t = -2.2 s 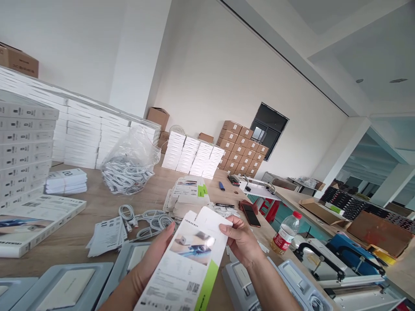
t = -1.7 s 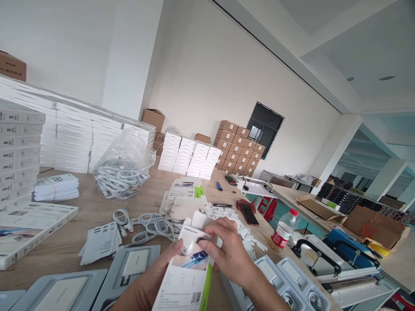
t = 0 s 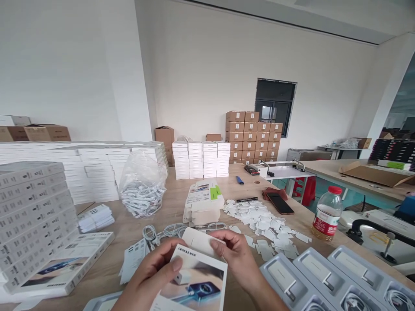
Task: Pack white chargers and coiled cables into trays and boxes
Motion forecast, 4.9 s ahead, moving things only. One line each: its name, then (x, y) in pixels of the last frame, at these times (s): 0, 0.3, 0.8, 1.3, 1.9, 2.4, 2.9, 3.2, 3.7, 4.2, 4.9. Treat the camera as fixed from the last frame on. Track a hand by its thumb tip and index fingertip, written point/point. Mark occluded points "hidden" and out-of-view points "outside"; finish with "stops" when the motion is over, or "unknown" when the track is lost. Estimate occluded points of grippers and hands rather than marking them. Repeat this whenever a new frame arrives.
white printed charger box: (193, 281) (191, 282) (196, 286) (195, 286) (188, 291) (195, 299) (68, 231) (94, 217) (104, 217) (160, 224) (153, 209)
tray with charger and coiled cable: (104, 303) (104, 303) (104, 303) (104, 303) (104, 303) (104, 303) (104, 303) (104, 303) (104, 303) (104, 303) outside
small white instruction leaflet: hidden hidden hidden hidden hidden hidden (124, 269) (122, 273) (121, 276) (209, 216) hidden
left hand: (184, 254)/(191, 241) (185, 253)/(192, 241) (189, 265)/(195, 249) (188, 255)/(191, 242) (184, 259)/(188, 247) (188, 271)/(192, 256) (50, 254)/(57, 239) (70, 254)/(77, 242) (76, 252)/(83, 243) (143, 240)/(143, 234) (139, 244)/(143, 222)
right hand: (213, 240)/(210, 234) (211, 247)/(211, 250) (209, 252)/(210, 256) (207, 256)/(207, 262) (202, 262)/(201, 266) (207, 257)/(204, 267) (161, 261)/(155, 267) (131, 292)/(123, 279) (133, 266)/(131, 269) (222, 214)/(221, 222) (183, 303)/(176, 259)

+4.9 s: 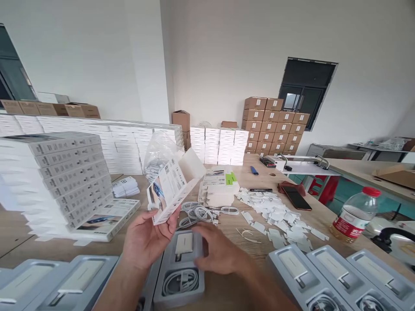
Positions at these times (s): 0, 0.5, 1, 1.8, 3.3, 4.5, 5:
white printed charger box: (174, 185) (173, 194) (202, 208) (207, 204) (207, 242) (134, 255) (148, 255)
tray with charger and coiled cable: (181, 268) (190, 257) (247, 190) (236, 188) (221, 208) (208, 261) (207, 258)
left hand: (163, 212)/(166, 195) (162, 210)/(160, 197) (191, 220)/(187, 204) (192, 222)/(191, 204) (203, 230)/(207, 213) (80, 256)/(104, 225) (174, 228)/(172, 240)
right hand: (199, 266)/(193, 231) (206, 270)/(193, 230) (250, 197)/(262, 186) (243, 193)/(242, 184) (233, 207)/(228, 199) (221, 228)/(216, 228) (220, 228)/(221, 228)

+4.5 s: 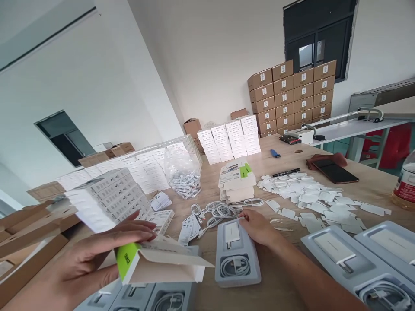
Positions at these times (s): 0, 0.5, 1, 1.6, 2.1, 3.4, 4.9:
white printed charger box: (159, 257) (164, 257) (138, 293) (167, 276) (168, 268) (218, 234) (208, 259)
tray with charger and coiled cable: (236, 252) (235, 250) (222, 215) (210, 225) (206, 226) hidden hidden
left hand: (119, 264)/(131, 238) (182, 232)/(185, 241) (144, 255)/(157, 252) (172, 240)/(182, 230) (172, 233)/(177, 225) (207, 211)/(199, 198) (202, 233)/(207, 215)
right hand: (242, 220)/(238, 221) (240, 220)/(241, 220) (243, 201)/(245, 203) (230, 213)/(228, 210) (218, 220)/(212, 221) (231, 205)/(231, 193) (217, 227)/(224, 231)

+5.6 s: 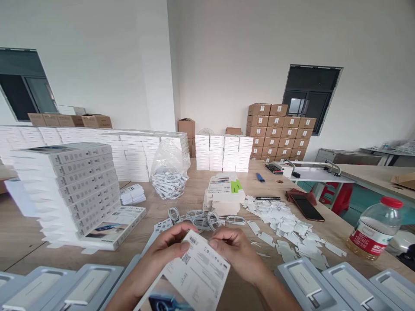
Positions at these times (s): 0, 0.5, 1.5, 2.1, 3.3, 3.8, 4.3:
white printed charger box: (188, 278) (184, 270) (120, 223) (123, 222) (114, 221) stops
left hand: (191, 240)/(197, 231) (187, 226)/(189, 219) (115, 233)/(117, 219) (117, 236)/(117, 220) (91, 228)/(91, 211) (32, 225)/(43, 235) unknown
right hand: (209, 242)/(208, 248) (211, 236)/(203, 227) (204, 243)/(198, 239) (202, 252)/(195, 252) unknown

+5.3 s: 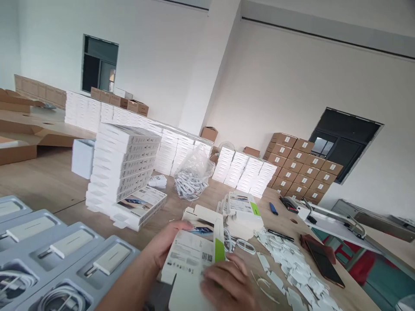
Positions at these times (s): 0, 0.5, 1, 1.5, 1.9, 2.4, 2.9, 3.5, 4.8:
white printed charger box: (195, 257) (201, 286) (202, 298) (209, 310) outside outside outside outside outside
small white hang tab: hidden hidden hidden hidden hidden hidden (263, 258) (242, 272) (234, 268)
left hand: (199, 223)/(208, 228) (227, 257)/(227, 253) (231, 266)/(227, 269) (232, 278)/(227, 278) (238, 293)/(240, 279) outside (233, 298)/(241, 298) (240, 273)/(227, 283) (232, 264)/(218, 274)
right hand: (219, 288)/(208, 278) (243, 261)/(237, 260) (239, 281)/(242, 277) (241, 289)/(231, 290) (242, 266)/(242, 269) (267, 256)/(261, 253) (269, 270)/(269, 262) (248, 273)/(247, 269) (242, 259)/(238, 251)

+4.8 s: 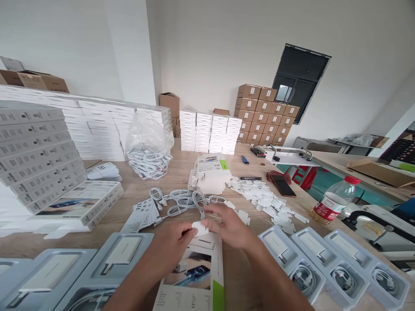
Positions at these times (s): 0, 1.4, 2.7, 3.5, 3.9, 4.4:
white printed charger box: (193, 275) (197, 269) (197, 270) (195, 265) (194, 263) (185, 258)
small white hang tab: (200, 228) (194, 225) (200, 229) (194, 225) (193, 223) (189, 220)
left hand: (196, 226)/(183, 242) (195, 228)/(190, 244) (192, 226)/(179, 242) (188, 221)/(181, 236) (187, 220)/(188, 224) (182, 223)/(189, 218)
right hand: (207, 217)/(204, 212) (196, 225)/(198, 236) (214, 218)/(209, 225) (205, 215)/(200, 216) (204, 217)/(201, 220) (206, 220)/(196, 224)

